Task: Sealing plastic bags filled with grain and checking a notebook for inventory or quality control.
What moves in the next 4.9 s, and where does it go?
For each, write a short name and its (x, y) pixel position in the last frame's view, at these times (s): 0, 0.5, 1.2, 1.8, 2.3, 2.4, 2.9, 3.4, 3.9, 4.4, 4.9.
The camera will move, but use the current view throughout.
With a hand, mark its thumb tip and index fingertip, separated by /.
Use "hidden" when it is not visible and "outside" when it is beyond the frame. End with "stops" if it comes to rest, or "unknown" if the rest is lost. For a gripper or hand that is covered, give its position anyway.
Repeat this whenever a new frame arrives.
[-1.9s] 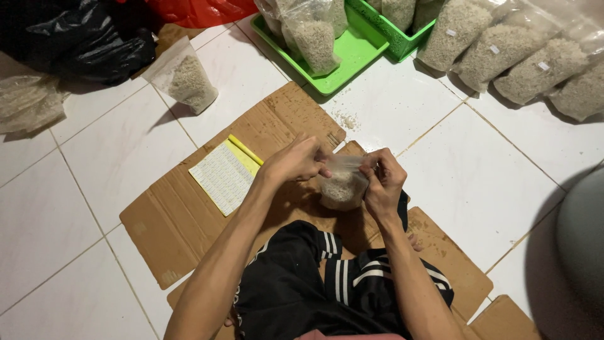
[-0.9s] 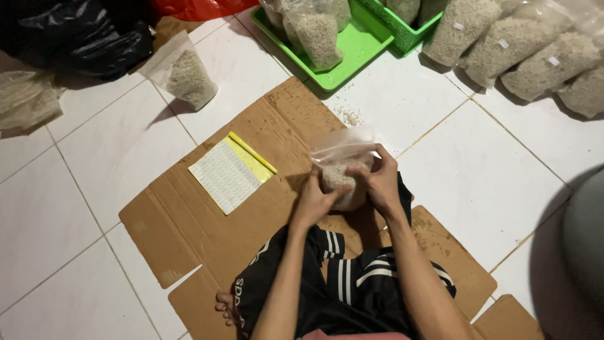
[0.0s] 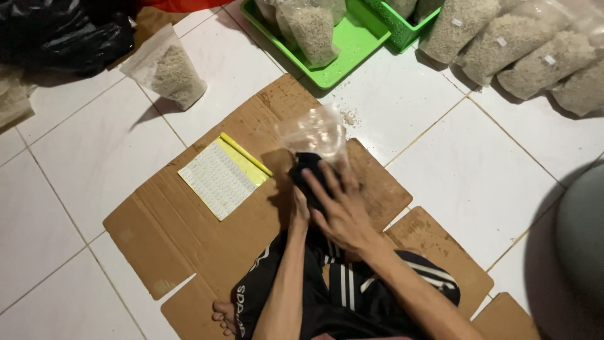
clear zip bag of grain: (316, 146) (309, 162) (322, 172) (323, 172) (331, 160) (341, 149) (329, 129) (315, 142) (328, 178) (267, 157) (269, 154)
black cloth: (310, 176) (328, 153) (345, 155) (356, 143) (363, 201) (366, 190) (320, 173) (321, 176) (344, 145) (335, 180) (349, 175)
left hand: (307, 186)/(298, 173) (294, 161)/(296, 147) (311, 170)/(313, 158) (299, 173)/(308, 164) (294, 166)/(288, 143) (308, 168)/(296, 152) (308, 181)/(315, 165) (310, 177)/(311, 159) (320, 179)/(320, 160) (260, 166)/(254, 152) (269, 162)/(258, 148)
right hand: (309, 209)/(300, 174) (329, 151)/(321, 127) (341, 154)/(338, 134) (355, 132)/(352, 116) (332, 196)/(345, 167) (335, 183)/(354, 159) (311, 179)/(304, 153) (325, 197)/(314, 173) (340, 141)/(328, 118) (332, 194)/(331, 167) (365, 192)/(344, 168)

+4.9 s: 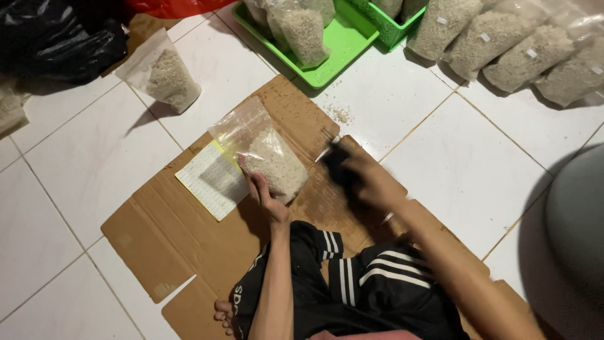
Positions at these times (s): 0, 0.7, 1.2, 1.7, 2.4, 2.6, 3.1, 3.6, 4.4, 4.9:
clear zip bag of grain: (264, 155) (290, 156) (329, 168) (330, 169) (336, 180) stops
black cloth: (343, 173) (369, 179) (398, 193) (372, 180) (395, 152) (407, 152) (436, 157) (395, 197) stops
left hand: (265, 162)/(254, 149) (282, 162)/(275, 150) (308, 167)/(308, 155) (312, 170)/(306, 161) (385, 167)/(371, 137) (398, 169)/(391, 153) (380, 183)/(415, 158) (398, 138)/(394, 107) (460, 104)/(436, 71) (466, 83)/(442, 40)
right hand: (360, 190)/(339, 166) (379, 197)/(378, 173) (329, 181)/(343, 172) (375, 183)/(384, 156) (397, 152)/(411, 144) (412, 152)/(420, 149) (446, 161)/(453, 155) (423, 154)/(426, 143) (498, 134)/(458, 74) (522, 124)/(469, 71)

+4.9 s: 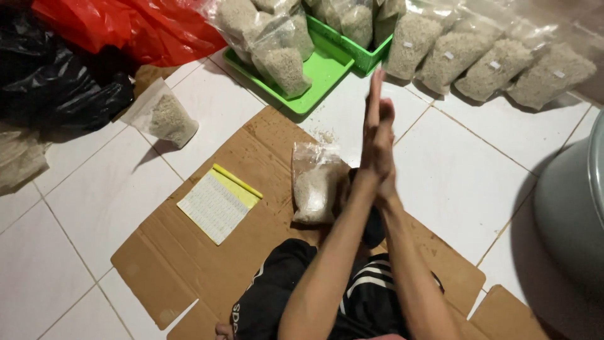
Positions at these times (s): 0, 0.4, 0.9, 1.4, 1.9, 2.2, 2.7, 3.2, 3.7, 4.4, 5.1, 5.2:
yellow sheet of white labels: (219, 203) (219, 203) (216, 198) (221, 198) (233, 173) (267, 166) (304, 162) (316, 152) (314, 149) (313, 151) (335, 146) (336, 146)
left hand: (387, 99)/(377, 66) (357, 157)/(346, 133) (236, 206)/(202, 208) (237, 210)/(190, 210) (231, 193)/(209, 185) (265, 180)/(241, 169) (289, 175)/(276, 164) (315, 180)/(310, 180) (313, 186)/(307, 184) (305, 184)/(304, 184) (303, 189)/(302, 192) (303, 188)/(302, 192)
right hand: (437, 128)/(395, 90) (479, 131)/(445, 80) (295, 186)/(288, 177) (287, 189)/(283, 181) (286, 188)/(287, 177) (297, 189)/(305, 156) (315, 197)/(319, 168) (310, 183)/(320, 175) (309, 183)/(316, 176) (309, 185)/(316, 183) (330, 173)/(335, 172) (330, 173)/(335, 171)

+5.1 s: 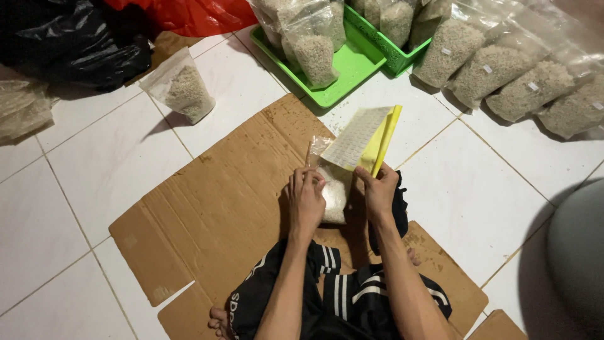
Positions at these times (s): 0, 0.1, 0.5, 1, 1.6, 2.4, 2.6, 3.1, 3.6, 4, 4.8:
clear zip bag of grain: (332, 187) (332, 187) (332, 187) (332, 187) (332, 187) (329, 181) (332, 182) (329, 181) (329, 180) (329, 180) (379, 153)
yellow sheet of white labels: (362, 141) (362, 141) (359, 140) (359, 141) (372, 140) (228, 173) stops
left hand: (323, 181)/(321, 184) (323, 180)/(321, 184) (326, 180)/(322, 182) (325, 182)/(323, 181) (325, 178)/(315, 166) (322, 179)/(300, 162) (322, 181)/(300, 163) (324, 186)/(302, 164) (322, 185)/(304, 163) (322, 186)/(302, 163) (312, 173)/(303, 163)
right hand: (355, 168)/(360, 168) (355, 168)/(360, 167) (353, 170)/(359, 168) (351, 170)/(357, 166) (356, 162)/(361, 158) (344, 189)/(372, 168) (332, 189)/(351, 170) (334, 189)/(354, 171) (329, 191)/(351, 169) (327, 191)/(349, 169) (368, 178)/(394, 148)

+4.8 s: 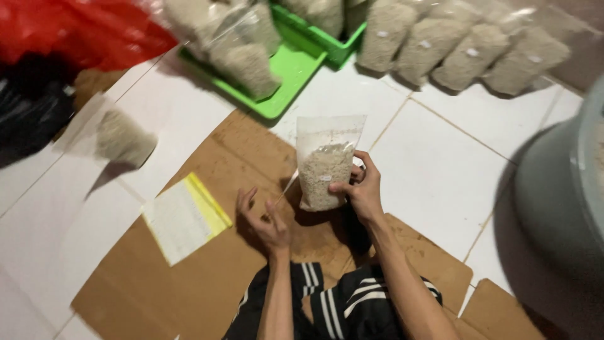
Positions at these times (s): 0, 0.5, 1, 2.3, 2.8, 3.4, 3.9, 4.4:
clear zip bag of grain: (327, 168) (530, 74) (586, 37) (544, 92) stops
clear zip bag of grain: (247, 64) (247, 64) (247, 64) (247, 64) (247, 64) (249, 60) (276, 97) (308, 188)
left hand: (267, 199)/(255, 191) (291, 195)/(278, 189) (288, 193)/(278, 188) (296, 184)/(283, 178) (296, 183)/(276, 176) (287, 178)/(268, 174) (285, 188)/(264, 174) (267, 202)/(265, 182)
right hand: (325, 190)/(345, 153) (509, 102)/(533, 87) (550, 69)/(574, 60) (465, 24)/(491, 0) (252, 4)/outside (239, 67)/(240, 38) (268, 116)/(293, 52) (309, 220)/(332, 156)

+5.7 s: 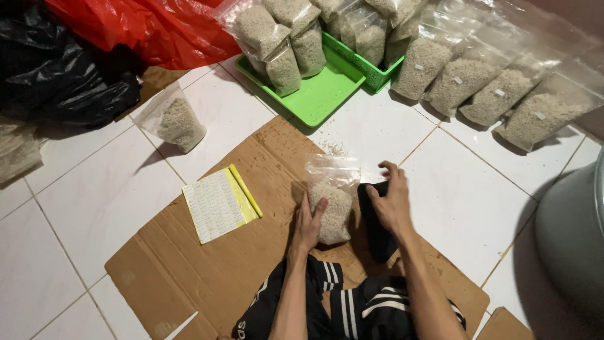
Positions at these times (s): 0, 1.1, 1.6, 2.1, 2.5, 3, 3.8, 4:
black cloth: (377, 219) (316, 177) (315, 188) (369, 165) (350, 227) (381, 216) (327, 199) (307, 196)
clear zip bag of grain: (331, 203) (302, 197) (324, 176) (316, 199) (326, 197) (394, 176) (299, 182) (300, 169)
left hand: (327, 200)/(308, 192) (293, 200)/(291, 188) (309, 213)/(303, 207) (292, 194)/(296, 180) (300, 188)/(309, 170) (332, 163)/(328, 127) (288, 215)/(298, 198) (286, 210)/(295, 194)
right hand: (365, 187)/(378, 166) (315, 177)/(305, 157) (309, 211)/(297, 187) (376, 159)/(372, 142) (329, 227)/(335, 199) (376, 199)/(395, 191) (328, 249)/(320, 207) (303, 232)/(287, 204)

